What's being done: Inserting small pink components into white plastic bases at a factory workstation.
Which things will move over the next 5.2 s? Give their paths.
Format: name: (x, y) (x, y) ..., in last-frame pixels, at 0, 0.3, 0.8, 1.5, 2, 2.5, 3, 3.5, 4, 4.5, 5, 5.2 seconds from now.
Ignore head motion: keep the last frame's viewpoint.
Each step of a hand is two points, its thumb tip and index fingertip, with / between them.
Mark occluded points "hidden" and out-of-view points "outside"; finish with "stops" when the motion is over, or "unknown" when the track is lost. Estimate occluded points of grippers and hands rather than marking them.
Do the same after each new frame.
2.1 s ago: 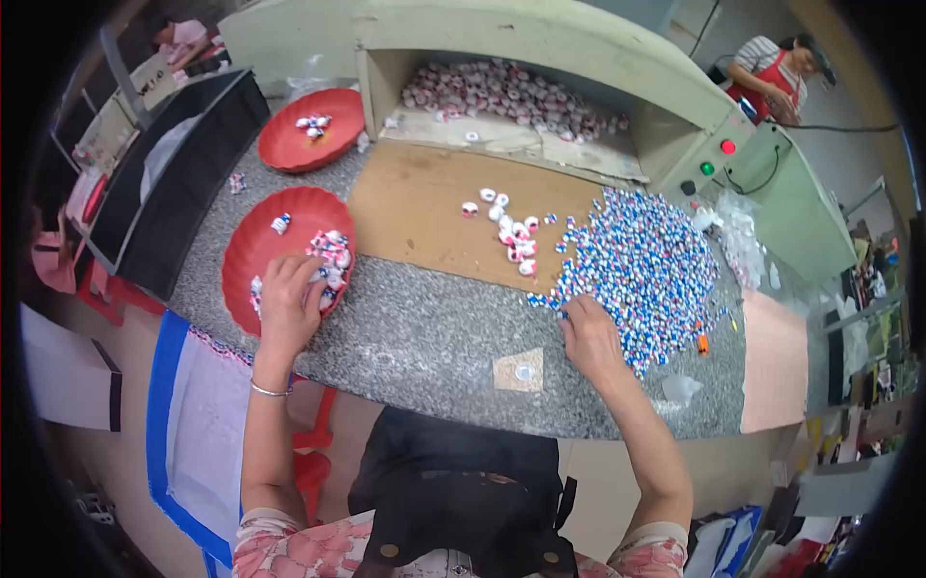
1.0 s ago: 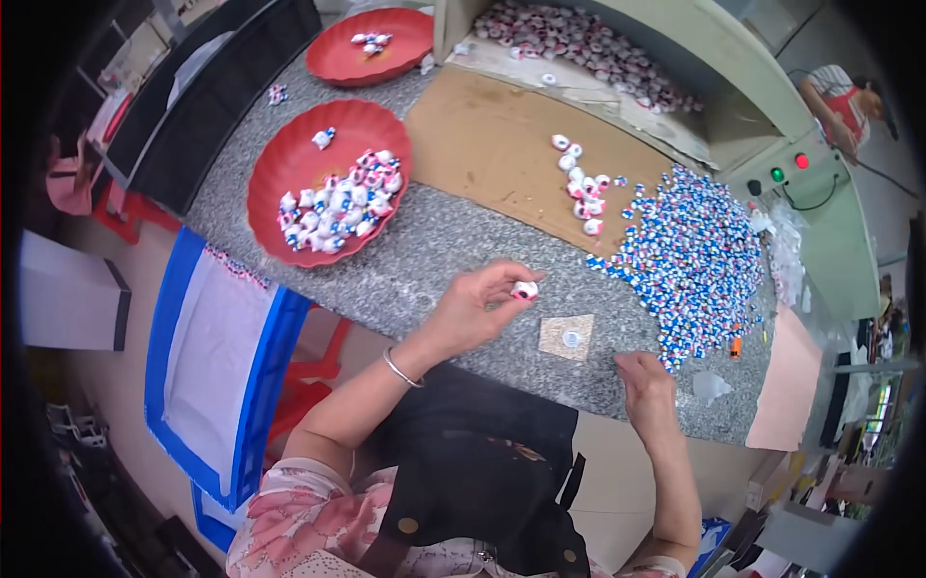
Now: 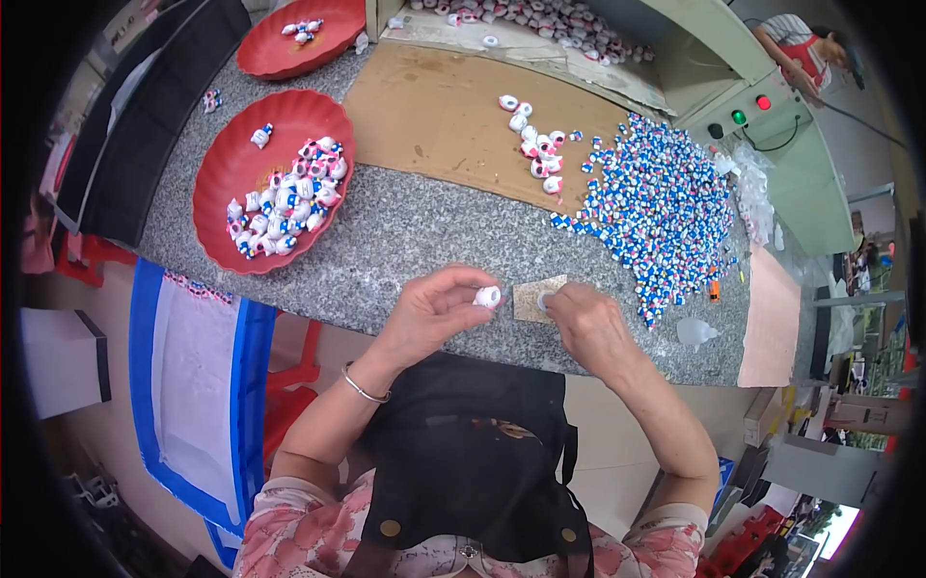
white and pink toy head: (488, 298) (503, 306) (532, 316) (503, 326) hidden hidden hidden hidden hidden hidden hidden hidden
small blue toy body: (546, 302) (545, 303) (546, 311) (518, 327) hidden hidden hidden hidden hidden hidden hidden hidden
white and pink toy head: (517, 123) (517, 123) (517, 123) (517, 123) (517, 123) (505, 151) (490, 187) (463, 312) (489, 315) (521, 305) (543, 336) (540, 343)
small blue toy body: hidden hidden hidden hidden hidden (588, 314) (594, 324) (569, 301) (551, 298) (551, 296) (550, 334) (545, 341)
left hand: (484, 315)/(494, 281) (502, 323)/(510, 293) (524, 328)/(537, 303) (498, 325)/(518, 314) (304, 168)/(305, 141) (503, 134)/(514, 124) (486, 193)/(494, 178) (463, 323)/(478, 298) (489, 334)/(496, 302) (518, 320)/(524, 295) (533, 337)/(556, 322) (532, 344)/(554, 332)
right hand: (556, 308)/(553, 302) (553, 308)/(552, 302) (551, 320)/(547, 312) (532, 331)/(527, 311) (555, 235)/(545, 224) (585, 318)/(583, 305) (594, 330)/(595, 319) (575, 308)/(573, 298) (558, 304)/(555, 300) (557, 304)/(559, 297) (555, 336)/(552, 328) (548, 343)/(543, 335)

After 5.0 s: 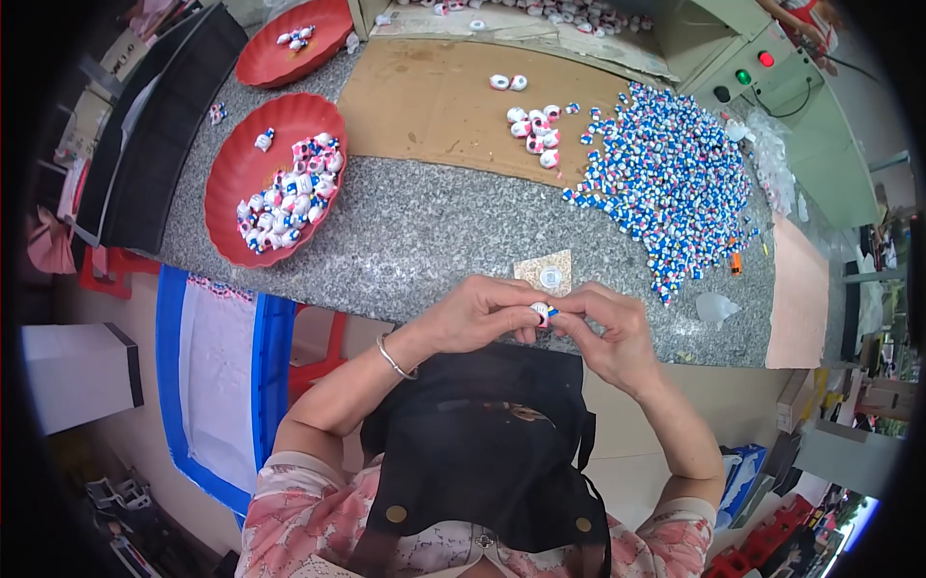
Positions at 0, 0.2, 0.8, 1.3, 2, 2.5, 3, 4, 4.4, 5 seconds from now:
white and pink toy head: (517, 114) (517, 114) (517, 114) (516, 117) (500, 241) (500, 272) (495, 296) (500, 290) (505, 295) (490, 287)
small blue toy body: hidden hidden (567, 196) (581, 239) (598, 299) (592, 296) (591, 295) (590, 292) (589, 291) (551, 280)
left hand: (534, 316)/(558, 300) (533, 323)/(557, 311) (310, 173)/(311, 148) (515, 124)/(524, 113) (495, 255)/(503, 223) (494, 286)/(497, 265) (491, 306)/(499, 284) (494, 301)/(502, 277) (494, 306)/(501, 284) (492, 305)/(497, 272)
right hand: (557, 315)/(553, 306) (550, 322)/(544, 313) (583, 214)/(576, 197) (572, 210)/(563, 191) (603, 304)/(601, 294) (597, 305)/(594, 289) (588, 303)/(590, 301) (591, 298)/(591, 284) (596, 301)/(593, 288) (565, 286)/(560, 280)

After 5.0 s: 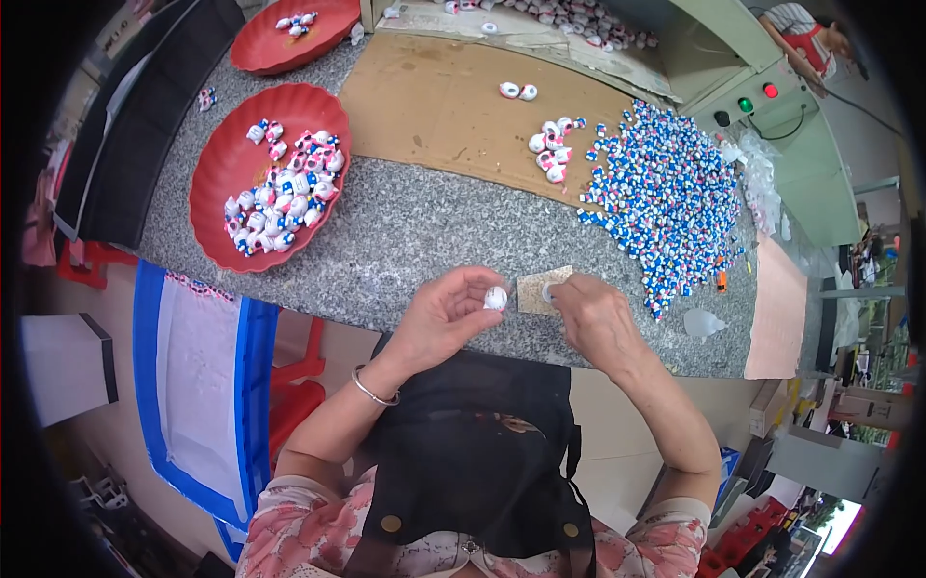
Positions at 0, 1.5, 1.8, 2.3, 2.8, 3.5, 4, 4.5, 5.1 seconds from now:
white and pink toy head: (495, 299) (361, 196) hidden hidden hidden hidden hidden hidden hidden
small blue toy body: (551, 293) (376, 186) hidden hidden hidden hidden hidden hidden hidden
white and pink toy head: (537, 143) (537, 143) (537, 143) (535, 152) (489, 312) (522, 302) (545, 334) (349, 196) hidden
small blue toy body: hidden hidden hidden (600, 305) (556, 290) (560, 291) (555, 332) (362, 185) hidden
white and pink toy head: hidden hidden hidden hidden (555, 162) (555, 162) (555, 162) (555, 162) (523, 218)
small blue toy body: hidden hidden hidden hidden hidden hidden hidden (594, 217) (592, 296)
left hand: (495, 317)/(501, 284) (381, 212)/(385, 184) (465, 158)/(476, 135) (537, 168)/(542, 149) (477, 324)/(491, 293) (522, 317)/(528, 291) (540, 335)/(559, 324) (371, 209)/(371, 181) (550, 168)/(562, 152)
right hand: (565, 299)/(560, 294) (591, 254)/(589, 237) (592, 237)/(576, 221) (601, 311)/(602, 299) (565, 296)/(561, 290) (565, 298)/(563, 287) (558, 338)/(556, 330) (601, 242)/(594, 228) (601, 297)/(597, 284)

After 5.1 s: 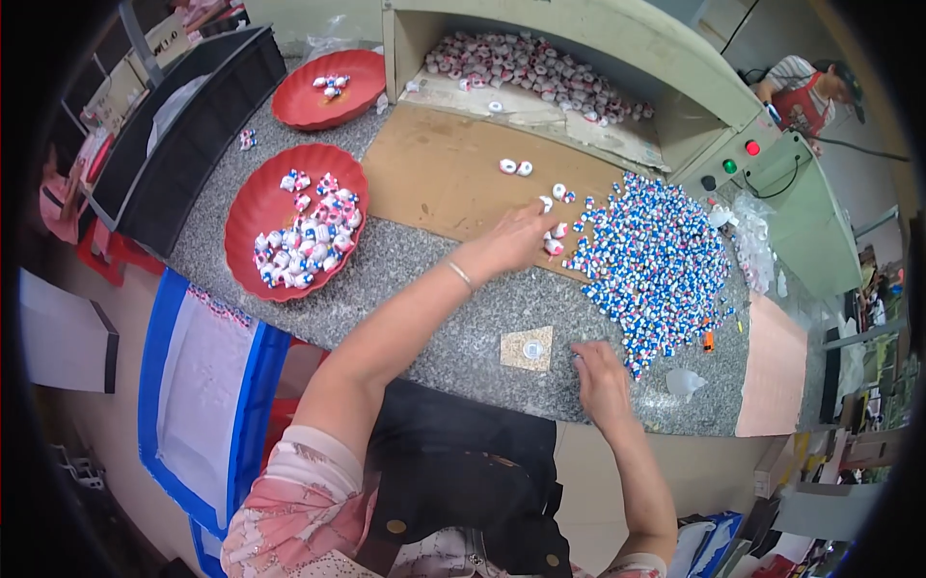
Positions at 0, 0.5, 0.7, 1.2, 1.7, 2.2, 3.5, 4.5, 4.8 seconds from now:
white and pink toy head: (510, 280) (479, 325) (474, 354) (489, 358) (516, 363) (524, 385) hidden hidden hidden
small blue toy body: (574, 354) (558, 355) (538, 346) (534, 350) (532, 361) (536, 385) hidden hidden hidden
translucent glue bottle: (684, 381) (684, 381) (684, 381) (684, 381) (684, 381) (684, 381) (577, 371) (561, 358) (560, 358)
left hand: (542, 237)/(553, 222) (476, 330)/(487, 311) (462, 351)/(476, 338) (489, 374)/(499, 347) (511, 375)/(522, 352) (519, 385)/(537, 380) (410, 317)/(413, 295) (414, 320)/(416, 305) (414, 321)/(416, 307)
right hand: (583, 356)/(579, 343) (565, 360)/(564, 349) (547, 351)/(541, 346) (542, 352)/(543, 349) (537, 367)/(533, 362) (534, 392)/(534, 381) (568, 383)/(582, 349) (571, 377)/(568, 346) (570, 377)/(566, 345)

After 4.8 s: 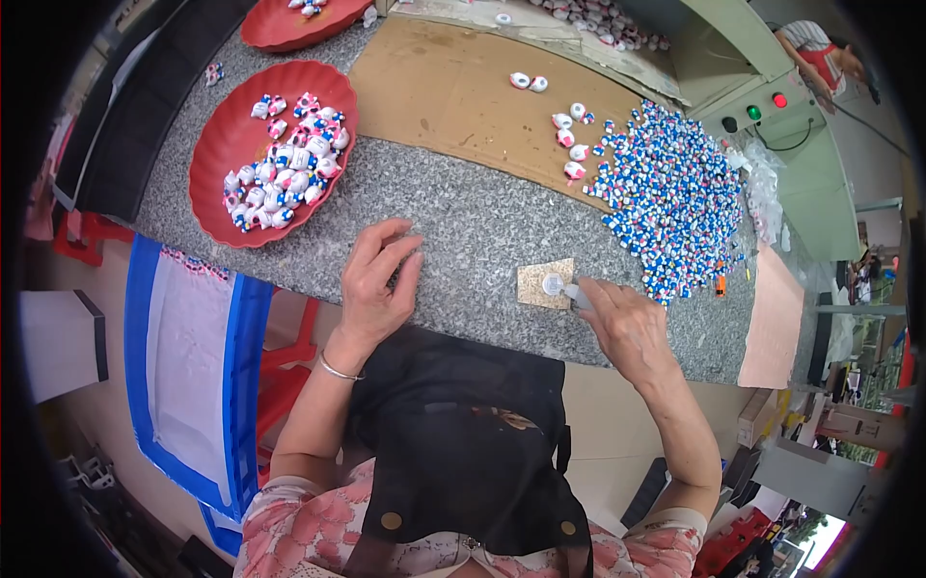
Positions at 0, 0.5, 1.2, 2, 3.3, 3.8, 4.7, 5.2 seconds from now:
translucent glue bottle: (580, 296) (618, 327) (699, 331) stops
white and pink toy head: (574, 171) (574, 171) (574, 171) (532, 227) (497, 287) (542, 304) (319, 149) hidden
small blue toy body: hidden hidden hidden (599, 285) (558, 285) (556, 300) (331, 141) hidden
left hand: (414, 257)/(417, 240) (410, 257)/(416, 242) (497, 211)/(503, 199) (530, 244)/(539, 216) (497, 305)/(503, 273) (532, 318)/(546, 291) (315, 169)/(321, 134) (510, 92)/(511, 75)
right hand: (589, 317)/(586, 282) (605, 333)/(619, 309) (660, 330)/(669, 322) (601, 293)/(600, 278) (569, 290)/(562, 283) (560, 307)/(555, 297) (650, 325)/(655, 311) (597, 303)/(597, 287)

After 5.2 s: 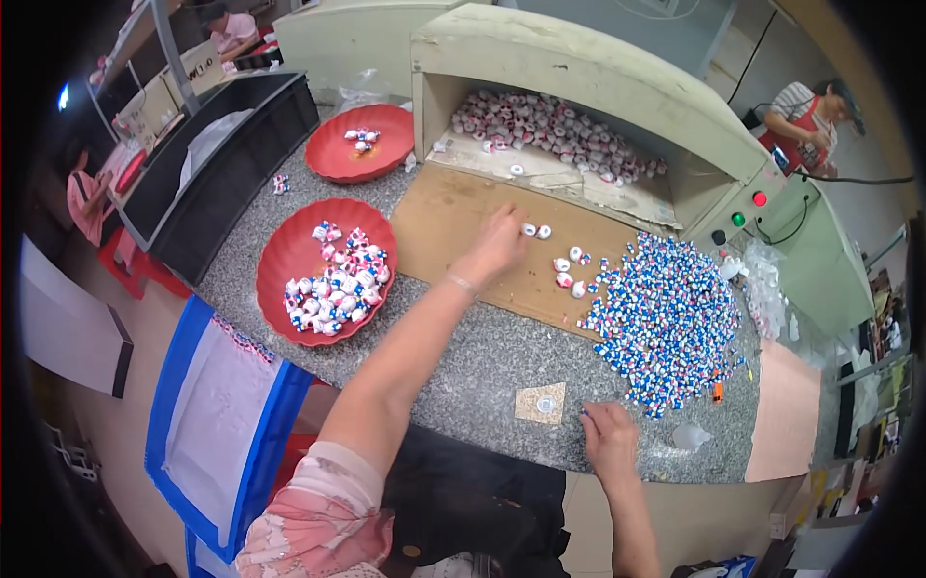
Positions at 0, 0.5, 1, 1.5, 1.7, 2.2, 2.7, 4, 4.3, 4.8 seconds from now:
white and pink toy head: (528, 230) (491, 356) (483, 390) (487, 400) (485, 399) (516, 398) (533, 409) (417, 328) hidden hidden
small blue toy body: (584, 412) (595, 411) (599, 413) (550, 400) (550, 400) (556, 401) (551, 407) (424, 318) hidden hidden
left hand: (521, 237)/(523, 221) (493, 368)/(503, 346) (484, 403)/(502, 380) (485, 417)/(499, 390) (484, 416)/(498, 393) (514, 411)/(523, 388) (531, 418)/(536, 399) (420, 341)/(425, 316) (358, 273)/(358, 245) (538, 237)/(542, 216)
right hand: (590, 417)/(589, 404) (594, 416)/(596, 405) (602, 420)/(603, 410) (562, 404)/(556, 400) (560, 404)/(556, 399) (562, 405)/(561, 398) (557, 411)/(552, 405) (599, 353)/(596, 345) (601, 357)/(591, 344) (584, 410)/(584, 399)

